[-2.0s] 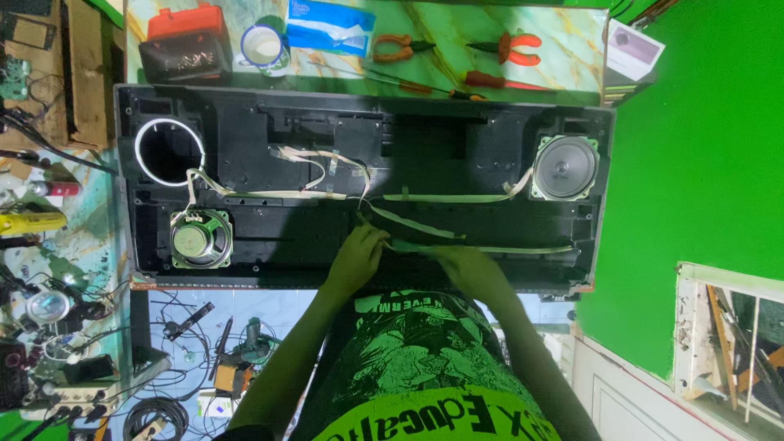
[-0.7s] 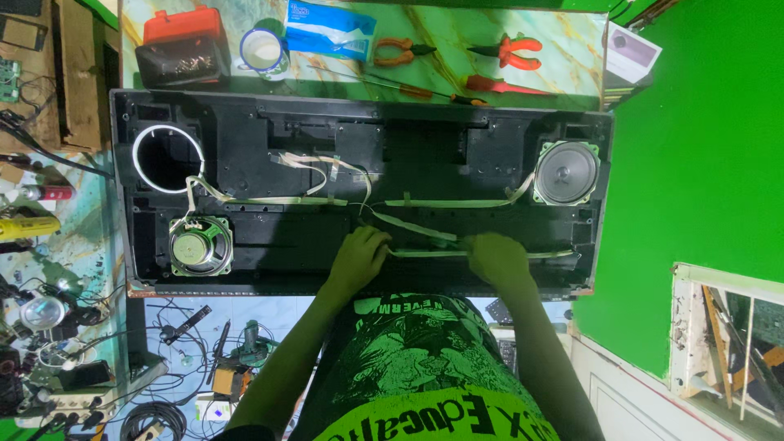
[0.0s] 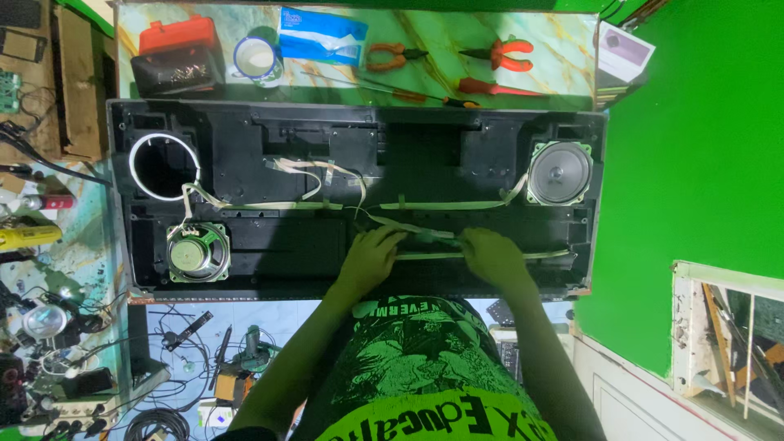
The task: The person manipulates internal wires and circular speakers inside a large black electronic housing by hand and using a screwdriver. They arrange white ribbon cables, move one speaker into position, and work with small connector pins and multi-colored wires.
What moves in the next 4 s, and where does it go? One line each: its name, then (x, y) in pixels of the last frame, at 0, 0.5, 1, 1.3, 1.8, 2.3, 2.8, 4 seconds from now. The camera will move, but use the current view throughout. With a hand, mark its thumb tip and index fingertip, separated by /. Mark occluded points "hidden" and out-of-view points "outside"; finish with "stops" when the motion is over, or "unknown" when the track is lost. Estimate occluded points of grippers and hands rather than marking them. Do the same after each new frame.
teal-handled tool: (436, 239) (425, 239) (432, 241) (446, 246) (446, 245) (432, 241) (424, 239) (417, 231)
short white ribbon cable: (410, 228) (413, 236) (418, 242) (419, 245) (423, 246) (420, 243) (410, 236) (405, 230)
left hand: (396, 251)/(402, 233) (402, 246)/(398, 227) (401, 240)/(395, 232) (395, 240)/(391, 233) (403, 240)/(396, 234) (401, 242)/(398, 233) (393, 247)/(390, 233) (404, 230)/(405, 217)
right hand: (464, 244)/(464, 240) (448, 247)/(444, 238) (454, 250)/(453, 239) (458, 248)/(459, 242) (460, 245)/(461, 238) (456, 249)/(457, 245) (449, 249)/(447, 236) (413, 231)/(409, 221)

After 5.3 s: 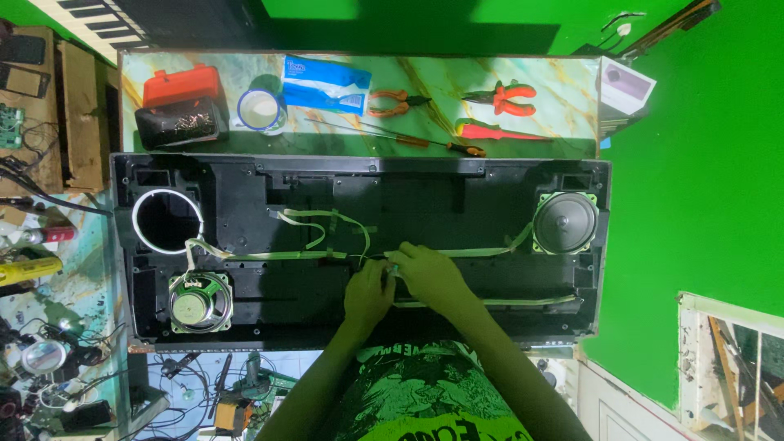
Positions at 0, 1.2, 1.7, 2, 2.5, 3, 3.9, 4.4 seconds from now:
teal-handled tool: (394, 269) (396, 273) (396, 273) (373, 268) (400, 272) (410, 281) (418, 304) (421, 307)
long white ribbon cable: (488, 301) (488, 301) (488, 301) (488, 301) (488, 301) (488, 301) (489, 337) (482, 333)
left hand: (392, 276)/(388, 266) (395, 275)/(388, 262) (390, 270)/(386, 261) (377, 271)/(369, 263) (389, 274)/(385, 265) (399, 284)/(397, 272) (384, 298)/(386, 286) (378, 297)/(380, 286)
right hand: (398, 273)/(394, 261) (405, 278)/(394, 269) (402, 274)/(392, 266) (376, 269)/(363, 261) (410, 274)/(394, 264) (411, 285)/(403, 266) (417, 310)/(419, 299) (416, 316)/(416, 305)

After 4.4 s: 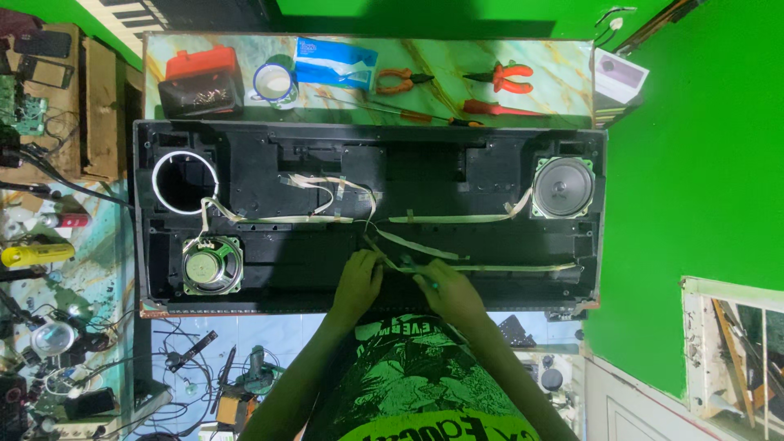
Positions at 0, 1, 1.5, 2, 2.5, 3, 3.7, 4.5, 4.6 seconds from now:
teal-handled tool: (421, 274) (430, 284) (409, 269) (405, 269) (412, 271) (417, 278) (414, 273) (410, 275) (417, 275)
long white ribbon cable: (475, 267) (475, 272) (482, 270) (479, 271) (497, 274) (498, 274) (493, 275) (485, 274) (496, 273)
right hand: (417, 282)/(417, 273) (438, 295)/(433, 282) (424, 273)/(422, 266) (420, 268)/(418, 262) (434, 271)/(437, 264) (436, 274)/(439, 266) (430, 273)/(434, 265) (424, 277)/(427, 268) (435, 280)/(440, 267)

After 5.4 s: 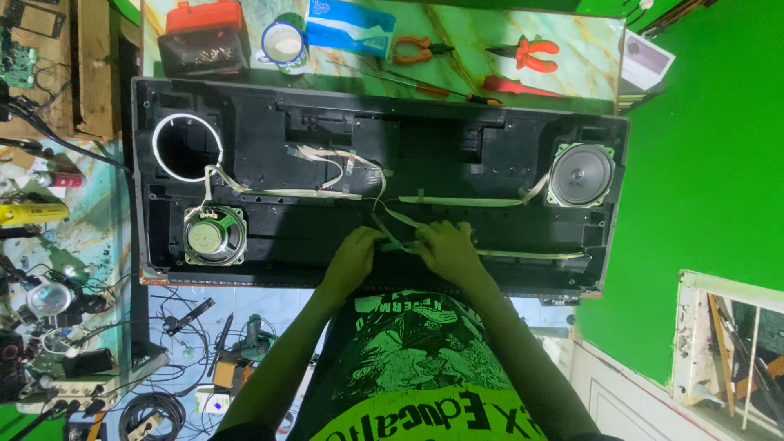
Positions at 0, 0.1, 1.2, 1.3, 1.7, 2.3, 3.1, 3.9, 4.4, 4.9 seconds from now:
teal-handled tool: (397, 246) (399, 250) (404, 258) (424, 260) (405, 258) (417, 262) (418, 263) (397, 255) (420, 268) (420, 268)
long white ribbon cable: (485, 252) (485, 254) (484, 255) (503, 254) (482, 251) (495, 250) (497, 253) (480, 250) (496, 253) (496, 253)
left hand: (372, 246)/(382, 237) (371, 245)/(382, 236) (375, 252)/(382, 243) (375, 252)/(381, 244) (379, 257)/(384, 247) (383, 261)/(388, 249) (363, 258)/(376, 247) (357, 258)/(371, 246) (370, 265)/(374, 254) (373, 267)/(378, 258)
right hand: (420, 246)/(422, 241) (421, 250)/(424, 244) (423, 258)/(428, 250) (443, 262)/(445, 253) (422, 257)/(425, 248) (436, 263)/(441, 257) (438, 261)/(441, 256) (415, 257)/(419, 252) (437, 265)/(442, 259) (439, 267)/(444, 263)

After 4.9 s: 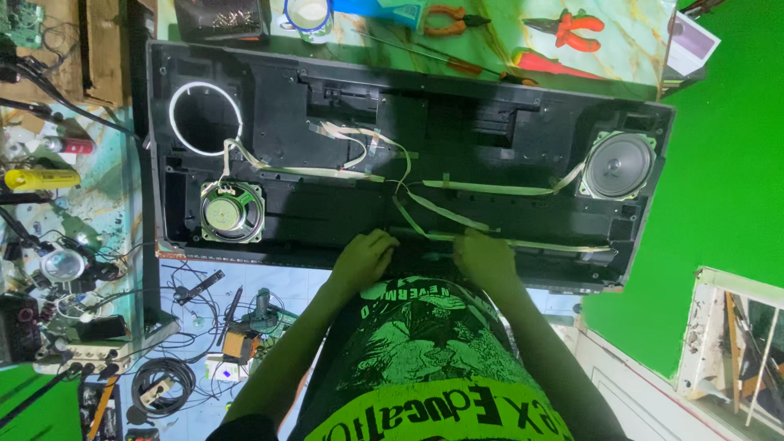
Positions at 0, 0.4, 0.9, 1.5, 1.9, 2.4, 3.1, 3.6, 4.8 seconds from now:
teal-handled tool: (437, 256) (438, 251) (432, 246) (428, 243) hidden hidden (433, 212) (431, 208) (429, 234)
long white ribbon cable: (517, 244) (517, 244) (517, 244) (505, 247) (504, 246) (500, 242) (508, 241) (510, 243) (497, 243)
left hand: (390, 253)/(396, 244) (395, 253)/(400, 244) (403, 251)/(407, 240) (410, 249)/(416, 240) (412, 246)/(417, 237) (424, 246)/(422, 235) (423, 241)/(423, 233) (410, 228)/(417, 224) (408, 229)/(413, 224)
right hand: (457, 256)/(463, 252) (455, 250)/(460, 245) (449, 251)/(455, 245) (440, 228)/(439, 224) (429, 223)/(430, 219) (416, 226)/(414, 221) (426, 228)/(427, 228) (427, 219)/(428, 215) (418, 234)/(428, 230)

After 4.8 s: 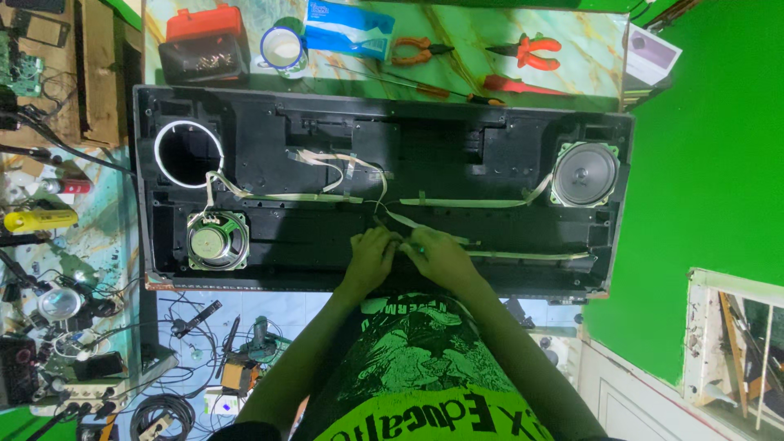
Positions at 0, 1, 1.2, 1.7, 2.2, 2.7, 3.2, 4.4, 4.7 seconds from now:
teal-handled tool: (414, 247) (420, 260) (419, 268) (451, 268) (453, 269) (454, 247) (429, 257) (394, 289) (395, 294)
long white ribbon cable: (483, 254) (487, 253) (487, 255) (494, 253) (491, 253) (500, 252) (485, 256) stops
left hand: (395, 245)/(400, 239) (395, 243)/(400, 237) (395, 242)/(400, 235) (431, 252)/(432, 242) (433, 255)/(433, 245) (432, 257)/(431, 248) (398, 262)/(403, 251) (368, 275)/(370, 264) (368, 276)/(368, 265)
right hand: (402, 248)/(413, 244) (416, 266)/(416, 257) (409, 275)/(415, 269) (443, 269)/(446, 261) (450, 276)/(447, 266) (435, 245)/(440, 252) (412, 252)/(416, 251) (395, 298)/(396, 291) (391, 304)/(392, 291)

